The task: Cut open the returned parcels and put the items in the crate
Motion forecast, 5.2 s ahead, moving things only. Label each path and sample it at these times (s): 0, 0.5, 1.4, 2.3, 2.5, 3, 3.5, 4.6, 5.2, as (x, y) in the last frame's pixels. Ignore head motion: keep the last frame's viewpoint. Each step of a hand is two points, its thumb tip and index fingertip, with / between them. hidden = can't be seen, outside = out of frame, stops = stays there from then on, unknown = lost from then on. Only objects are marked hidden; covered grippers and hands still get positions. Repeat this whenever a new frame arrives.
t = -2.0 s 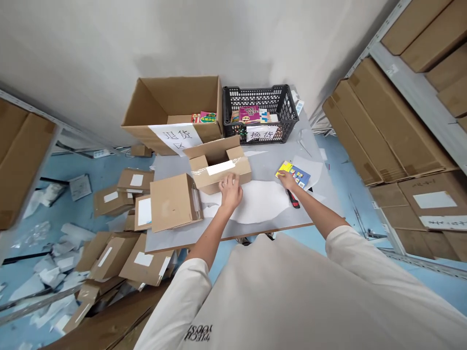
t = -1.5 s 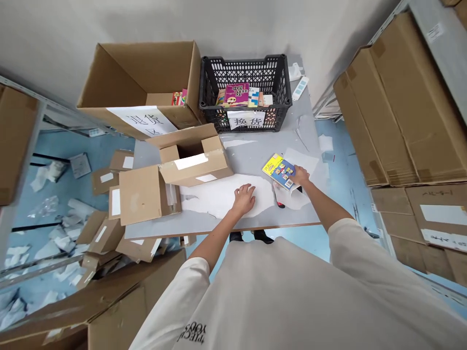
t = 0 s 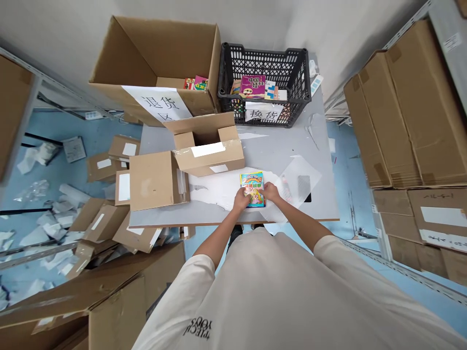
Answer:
yellow and blue picture book: (243, 182) (247, 190) (240, 193) stops
turquoise picture book: (254, 190) (273, 186) (265, 192) (265, 192) (265, 192) (265, 192) (265, 192) (264, 189) (262, 188)
white foam wrapping sheet: (300, 179) (300, 179) (302, 176) (283, 180) (273, 180) (233, 142) (209, 132) (207, 139) (207, 139)
left hand: (249, 195)/(247, 189) (242, 207)/(245, 196) (262, 203)/(267, 196) (277, 182)/(278, 172) (263, 171)/(264, 169) (232, 156)/(232, 152) (206, 158)/(211, 140) (243, 192)/(249, 184) (253, 204)/(258, 194)
right hand: (260, 191)/(263, 189) (279, 186)/(277, 184) (287, 192)/(289, 183) (286, 175)/(286, 175) (280, 170)/(283, 167) (229, 150)/(230, 144) (208, 139)/(206, 131) (265, 177)/(262, 172) (270, 190)/(271, 184)

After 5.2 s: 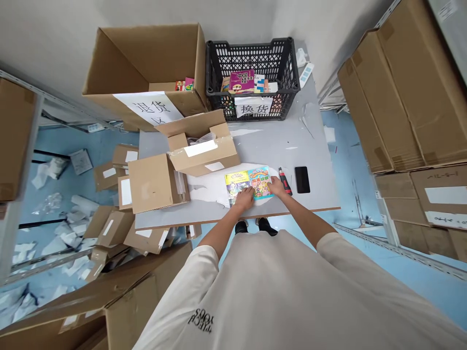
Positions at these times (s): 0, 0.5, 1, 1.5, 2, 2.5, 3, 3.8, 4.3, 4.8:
turquoise picture book: (260, 183) (261, 184) (252, 158) (254, 166) (253, 160) (256, 166) (251, 150) (253, 99) (263, 84) (263, 84)
left hand: (251, 199)/(256, 189) (252, 198)/(256, 189) (257, 163)/(254, 166) (242, 163)/(242, 165) (257, 166)/(255, 168) (245, 165)/(246, 169) (242, 165)/(242, 162) (247, 110)/(243, 115) (250, 117)/(248, 112) (247, 151)/(246, 148)
right hand: (268, 184)/(268, 177) (269, 183)/(267, 181) (256, 173)/(253, 169) (264, 166)/(266, 167) (256, 173)/(256, 171) (268, 173)/(269, 163) (262, 166)/(264, 163) (263, 109)/(267, 109) (261, 109)/(262, 108) (259, 147)/(260, 145)

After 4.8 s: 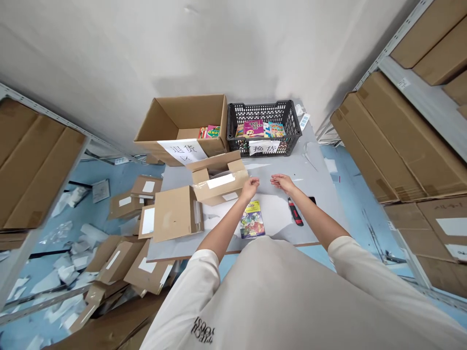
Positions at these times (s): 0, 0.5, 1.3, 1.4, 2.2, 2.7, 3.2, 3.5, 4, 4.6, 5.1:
yellow and blue picture book: (252, 220) (252, 219) (256, 218) (259, 216) (265, 187) (268, 193) (262, 183) (261, 184) (256, 176) (265, 147) (259, 135)
left hand: (260, 182)/(259, 180) (244, 222)/(242, 220) (253, 225)/(248, 223) (254, 224)/(250, 222) (271, 194)/(269, 196) (258, 191)/(259, 193) (269, 189)/(267, 189) (256, 185)/(256, 185) (243, 182)/(241, 179) (259, 161)/(254, 159) (256, 145)/(251, 143)
right hand: (271, 179)/(272, 177) (263, 221)/(263, 219) (267, 224)/(267, 221) (268, 222)/(269, 220) (272, 208)/(269, 202) (282, 198)/(282, 196) (271, 202)/(271, 197) (267, 201)/(265, 194) (267, 197)/(269, 193) (273, 160)/(276, 159) (269, 142)/(272, 140)

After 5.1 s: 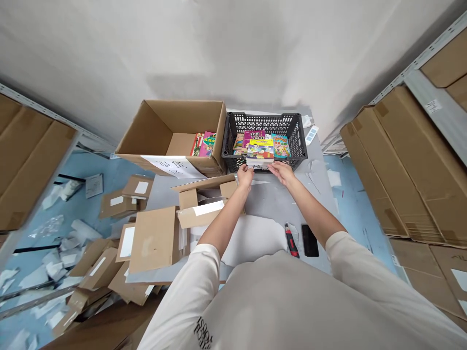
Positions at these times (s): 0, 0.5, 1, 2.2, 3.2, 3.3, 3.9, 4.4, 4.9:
open cardboard box with white labels: (208, 201) (208, 201) (216, 200) (227, 186) (111, 236) (112, 234) (112, 268) stops
yellow and blue picture book: (260, 151) (277, 145) stops
left hand: (255, 167)/(249, 162) (255, 179)/(251, 173) (201, 226)/(197, 214) (199, 258)/(189, 245) outside outside (71, 315)/(62, 303) (140, 270)/(135, 258) (160, 268)/(148, 260)
right hand: (269, 163)/(274, 162) (267, 178)/(268, 176) (241, 215)/(241, 209) (257, 238)/(260, 229) (61, 305)/(62, 295) (65, 297)/(64, 286) (116, 277)/(113, 268) (173, 234)/(170, 226) (180, 219)/(178, 208)

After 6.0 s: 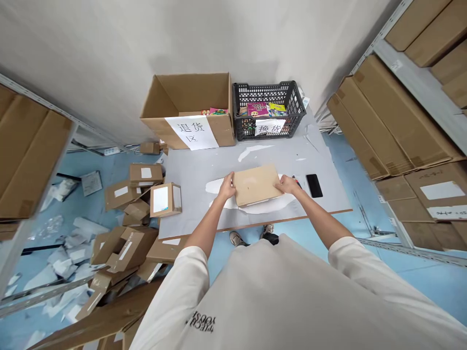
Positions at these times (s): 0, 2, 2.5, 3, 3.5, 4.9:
taped cardboard parcel: (257, 185) (259, 173) (258, 175) (259, 180) (260, 170) (235, 177)
left hand: (235, 187)/(234, 171) (242, 173)/(233, 162) (239, 178)/(234, 177) (238, 169)/(232, 169) (237, 166)/(231, 164) (236, 184)/(233, 173)
right hand: (274, 185)/(280, 184) (272, 169)/(276, 152) (277, 170)/(281, 166) (275, 165)/(276, 162) (279, 159)/(281, 157) (247, 177)/(255, 163)

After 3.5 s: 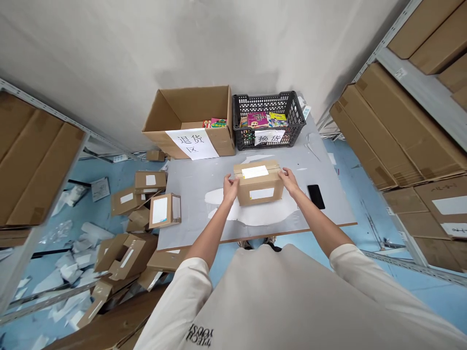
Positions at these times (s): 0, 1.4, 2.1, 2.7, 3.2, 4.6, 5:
taped cardboard parcel: (259, 182) (233, 189) (261, 180) (235, 183) (242, 185) (251, 187) (251, 187)
red and black utility knife: (294, 203) (294, 203) (294, 203) (294, 203) (294, 203) (286, 174) (238, 188)
left hand: (236, 177)/(230, 175) (233, 197)/(231, 185) (256, 191)/(261, 183) (225, 191)/(224, 180) (226, 198)/(224, 188) (242, 203)/(245, 193) (242, 205)/(246, 194)
right hand: (278, 171)/(281, 168) (246, 189)/(255, 174) (276, 175)/(278, 169) (254, 184)/(257, 182) (262, 191)/(263, 184) (286, 175)/(284, 177) (249, 187)/(247, 185)

